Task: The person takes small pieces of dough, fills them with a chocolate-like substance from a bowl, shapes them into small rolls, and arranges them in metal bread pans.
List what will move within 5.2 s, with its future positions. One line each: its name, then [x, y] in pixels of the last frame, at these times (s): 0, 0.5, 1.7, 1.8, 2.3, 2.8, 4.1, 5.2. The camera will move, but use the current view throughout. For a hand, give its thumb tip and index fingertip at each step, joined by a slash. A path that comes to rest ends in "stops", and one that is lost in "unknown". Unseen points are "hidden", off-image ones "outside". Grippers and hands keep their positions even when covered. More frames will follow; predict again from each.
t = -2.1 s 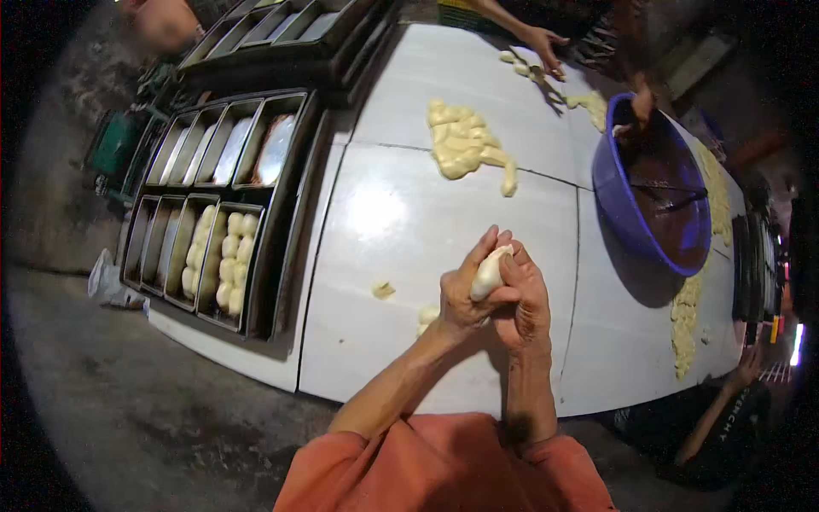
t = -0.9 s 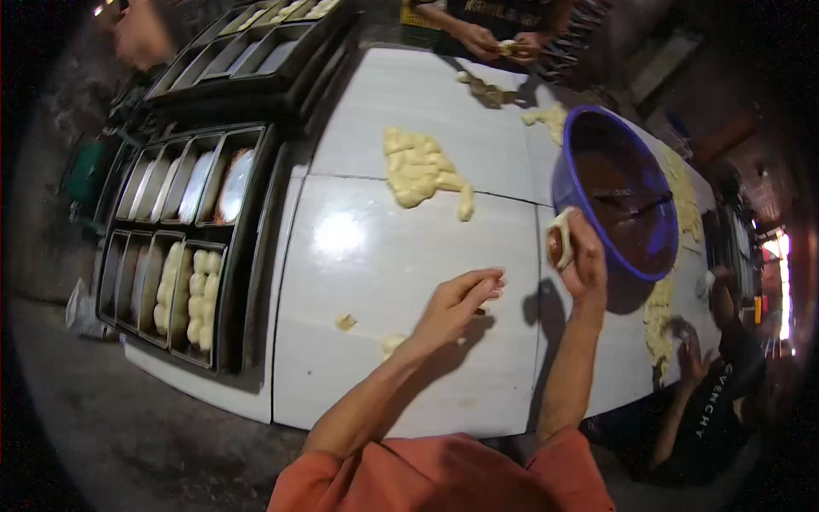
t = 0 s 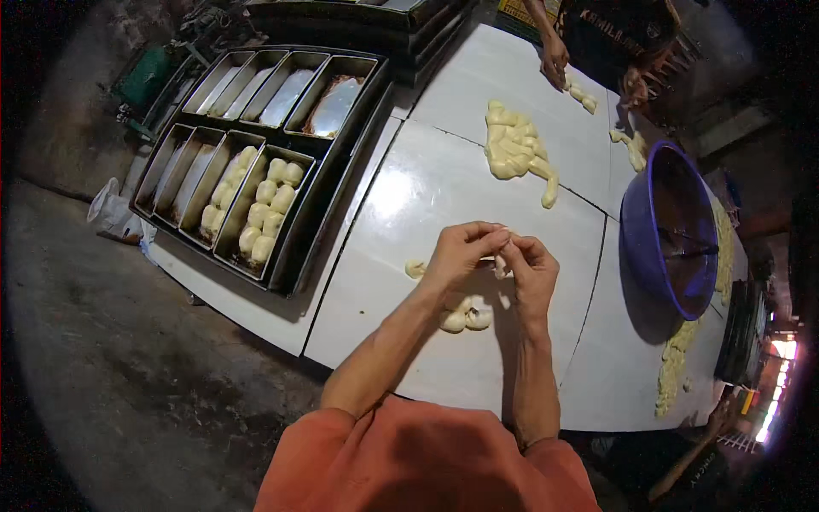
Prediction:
filled dough roll: [500, 260] [503, 260] [481, 306] stops
filled dough roll: [550, 191] [550, 191] [550, 191] [550, 191] [550, 191] [558, 194] [537, 273] [526, 288]
left hand: [502, 230]/[504, 232] [505, 253]/[503, 247] [455, 333]/[465, 291] [455, 330]/[464, 294] [460, 339]/[468, 281] [448, 310]/[443, 274] [531, 294]/[529, 256] [426, 278]/[426, 242]
right hand: [506, 243]/[503, 243] [508, 262]/[509, 253] [490, 313]/[489, 299] [489, 322]/[496, 294] [511, 274]/[526, 247] [552, 192]/[558, 182] [536, 274]/[536, 250] [536, 289]/[519, 277]

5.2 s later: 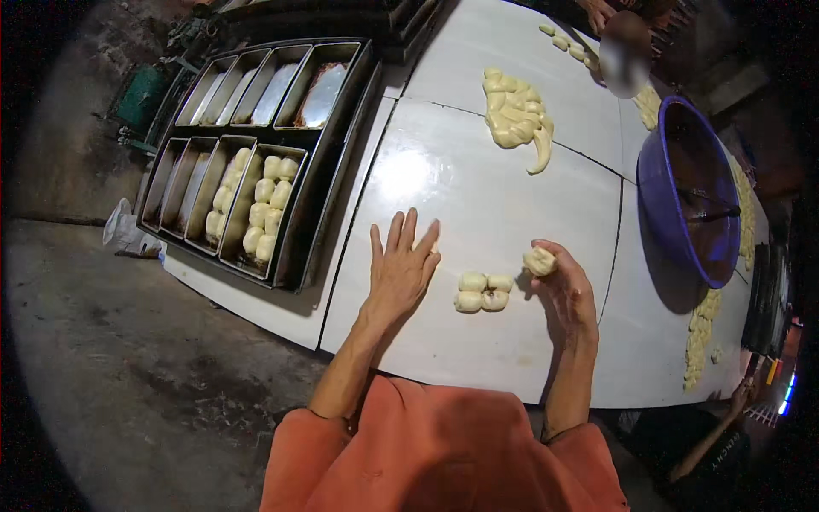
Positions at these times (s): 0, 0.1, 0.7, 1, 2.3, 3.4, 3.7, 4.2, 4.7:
filled dough roll: [539, 261] [532, 259] [549, 258] [588, 257] [595, 229] [545, 246] [537, 259] [530, 294] [518, 299]
left hand: [436, 259]/[432, 221] [434, 258]/[413, 214] [561, 277]/[541, 207] [602, 287]/[584, 215] [577, 221]/[584, 228] [540, 239]/[549, 232] [542, 262]/[543, 248] [512, 297]/[517, 245] [513, 313]/[519, 278]
right hand: [549, 261]/[532, 249] [539, 259]/[528, 244] [548, 257]/[555, 246] [622, 245]/[603, 244] [622, 217]/[607, 209] [551, 240]/[557, 235] [546, 241]/[549, 255] [544, 293]/[541, 286] [551, 223]/[551, 222]

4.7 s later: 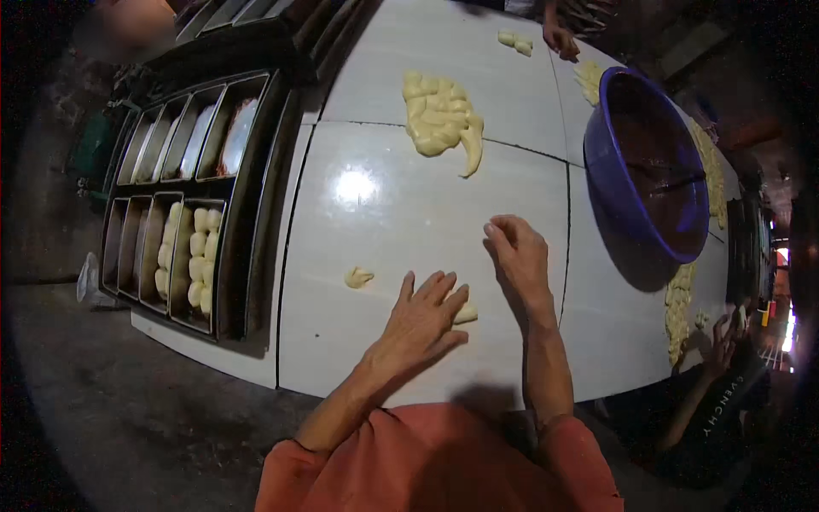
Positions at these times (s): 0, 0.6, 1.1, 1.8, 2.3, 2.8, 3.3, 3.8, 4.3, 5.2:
filled dough roll: hidden [488, 175] [547, 231] [520, 236] [517, 228] [478, 245] [486, 238] [601, 202] [561, 211] [484, 228]
left hand: [462, 328]/[463, 291] [465, 165]/[479, 137] [471, 168]/[484, 145] [489, 193]/[496, 184] [503, 232]/[504, 240] [466, 246]/[460, 206] [492, 245]/[473, 184] [532, 277]/[519, 219] [495, 273]/[493, 254] [464, 221]/[471, 219]
right hand: [492, 228]/[493, 225] [497, 167]/[492, 166] [561, 227]/[555, 213] [515, 222]/[514, 220] [534, 223]/[527, 212] [481, 247]/[480, 229] [482, 244]/[485, 229] [623, 197]/[617, 191] [608, 196]/[610, 197] [475, 248]/[496, 200]

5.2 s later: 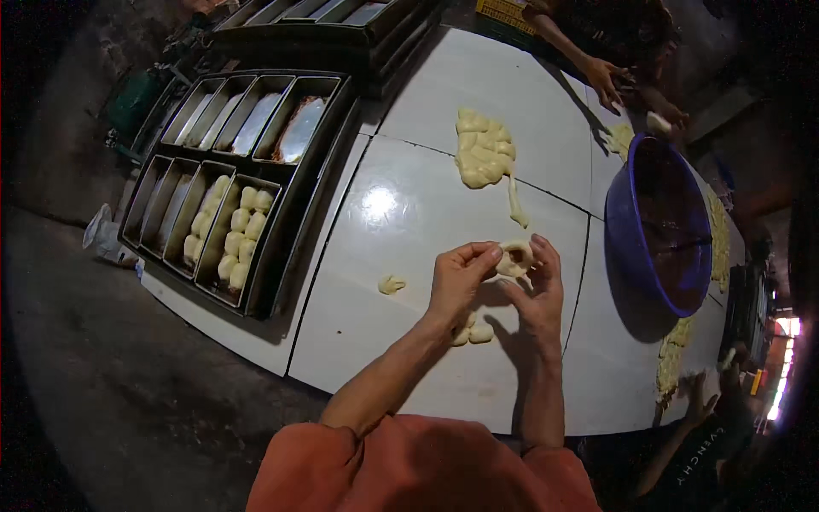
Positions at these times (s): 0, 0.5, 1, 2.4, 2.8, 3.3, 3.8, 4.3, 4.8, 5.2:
filled dough roll: [514, 259] [498, 266] [505, 269] [475, 321] [481, 317] stops
small dough scrap: [518, 214] [518, 214] [518, 214] [518, 214] [518, 214] [516, 194] [540, 218] [525, 243] stops
lump of dough: hidden hidden hidden hidden hidden hidden hidden hidden [503, 140] [581, 120]
left hand: [498, 249]/[502, 249] [496, 248]/[496, 243] [500, 266]/[505, 259] [455, 360]/[467, 304] [423, 349]/[429, 307] [459, 253]/[454, 225] [477, 196]/[479, 175] [476, 192]/[470, 173] [496, 170]/[486, 138] [498, 171]/[486, 140]
right hand: [504, 275]/[528, 235] [506, 262]/[497, 254] [512, 264]/[517, 258] [487, 326]/[488, 310] [495, 315]/[502, 287] [520, 181]/[521, 173] [539, 203]/[537, 207] [532, 201]/[547, 191] [499, 142]/[505, 140] [601, 118]/[596, 110]

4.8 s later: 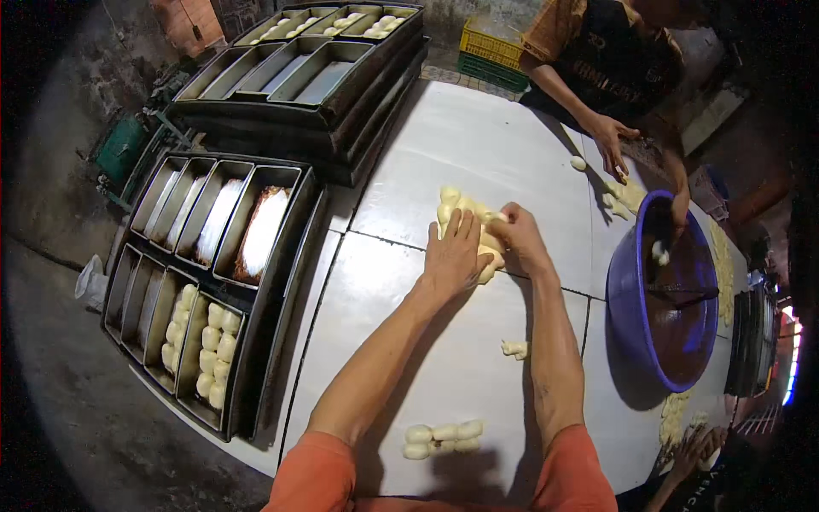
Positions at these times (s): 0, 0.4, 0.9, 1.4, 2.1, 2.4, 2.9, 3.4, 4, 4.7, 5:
lump of dough: [494, 224] [584, 197] [459, 416] [456, 390] [446, 388] [442, 387] [434, 385] stops
filled dough roll: hidden hidden hidden hidden [484, 384] [508, 400] [515, 390] [520, 404] [656, 317] [579, 376] [492, 384]
left hand: [487, 257]/[475, 221] [490, 257]/[476, 220] [442, 295]/[459, 301] [450, 392]/[463, 346] [462, 388]/[457, 389] [472, 386]/[470, 383] [506, 413]/[506, 395] [539, 415]/[516, 345] [508, 407]/[508, 377] [550, 378]/[562, 366] [470, 373]/[479, 366]
right hand: [490, 226]/[497, 222] [606, 192]/[600, 178] [472, 425]/[464, 402] [467, 395]/[478, 377] [475, 390]/[474, 384] [511, 405]/[509, 395] [513, 398]/[523, 360] [512, 410]/[521, 384] [663, 308]/[660, 304] [601, 346]/[594, 337] [489, 407]/[502, 368]

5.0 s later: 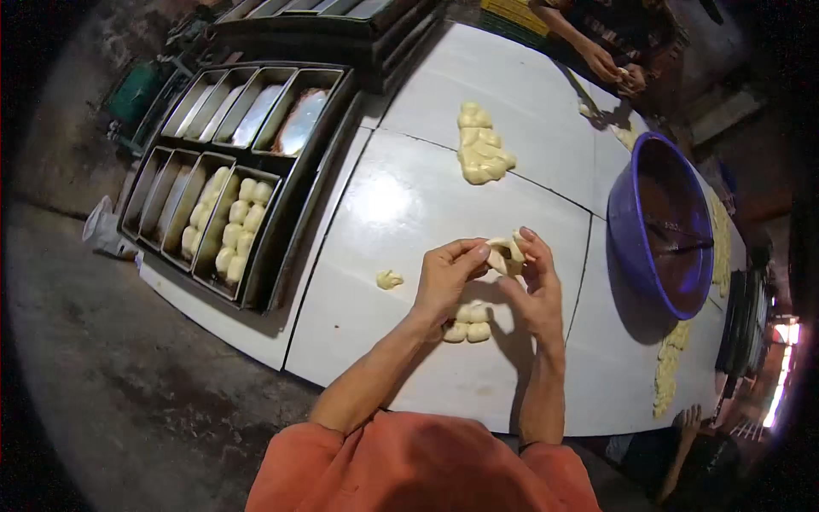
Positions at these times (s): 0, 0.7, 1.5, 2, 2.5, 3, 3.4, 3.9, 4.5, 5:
filled dough roll: [505, 255] [500, 255] [522, 320] [512, 327] [503, 332] [503, 332] [503, 332] [503, 332] [503, 332] hidden
filled dough roll: hidden hidden hidden hidden [475, 266] [497, 266] [514, 259] [558, 271] [583, 261] [601, 253]
left hand: [485, 245]/[492, 245] [498, 259]/[500, 251] [478, 284]/[478, 262] [445, 279]/[441, 227] [459, 281]/[453, 228] [461, 269]/[467, 262] [463, 248]/[459, 213] [578, 298]/[565, 236] [534, 288]/[530, 269] [574, 256]/[579, 263]
right hand: [503, 276]/[514, 241] [500, 273]/[500, 256] [532, 326]/[532, 312] [479, 275]/[485, 256] [485, 249]/[472, 250] [488, 270]/[485, 268] [517, 261]/[515, 245] [589, 250]/[582, 243] [626, 249]/[624, 248] [622, 233]/[611, 228]

